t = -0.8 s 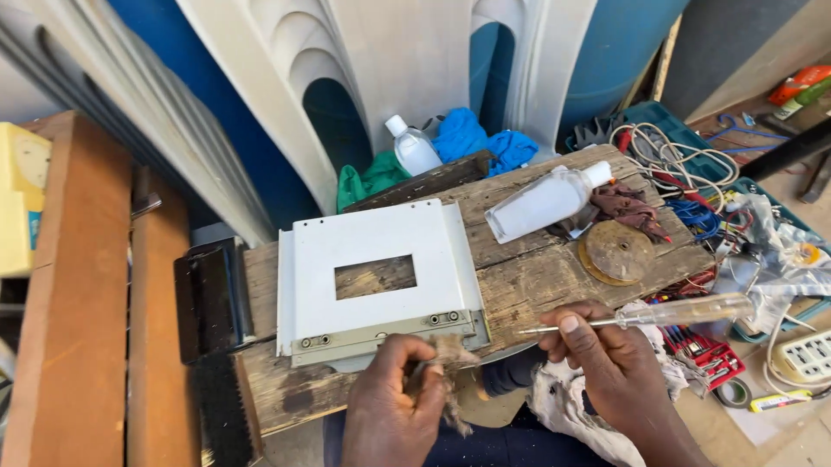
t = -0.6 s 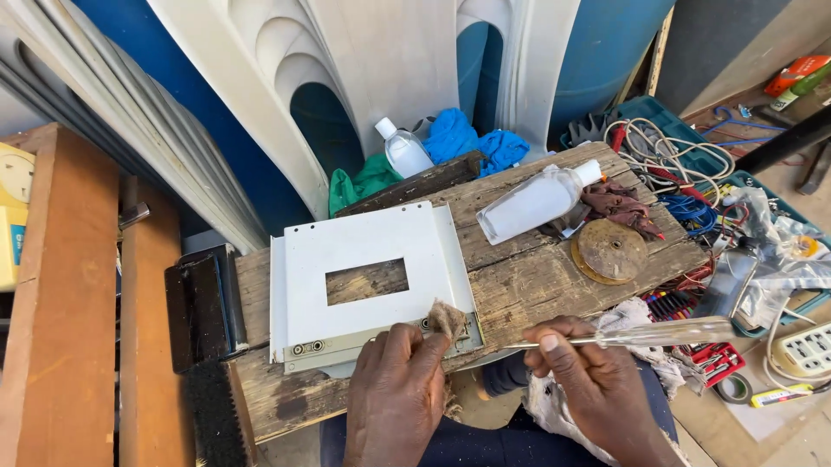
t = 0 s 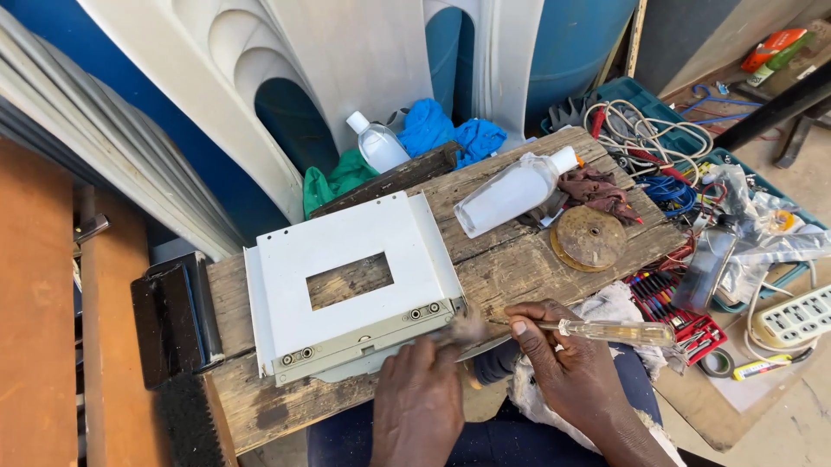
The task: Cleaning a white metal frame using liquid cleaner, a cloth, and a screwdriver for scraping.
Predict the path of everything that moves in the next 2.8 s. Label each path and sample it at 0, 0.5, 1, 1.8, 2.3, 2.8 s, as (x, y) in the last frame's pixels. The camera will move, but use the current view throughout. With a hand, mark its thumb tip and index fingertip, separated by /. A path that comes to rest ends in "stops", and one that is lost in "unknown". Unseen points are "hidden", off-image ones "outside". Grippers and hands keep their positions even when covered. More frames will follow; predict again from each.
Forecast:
clear-handled screwdriver: (575, 328) (525, 317) (468, 324) (511, 262) (485, 267) (479, 272)
small dirty brown cloth: (465, 330) (388, 352) (389, 355) (404, 351) (413, 328) (321, 368)
left hand: (460, 371)/(451, 347) (377, 380)/(377, 354) (374, 379)/(385, 360) (370, 376)/(376, 364) (390, 310)/(400, 281) (309, 375)/(315, 348)
right hand: (521, 324)/(507, 317) (492, 330)/(480, 321) (447, 343)/(478, 370) (505, 294)/(528, 320) (509, 295)/(513, 280) (499, 332)/(496, 308)

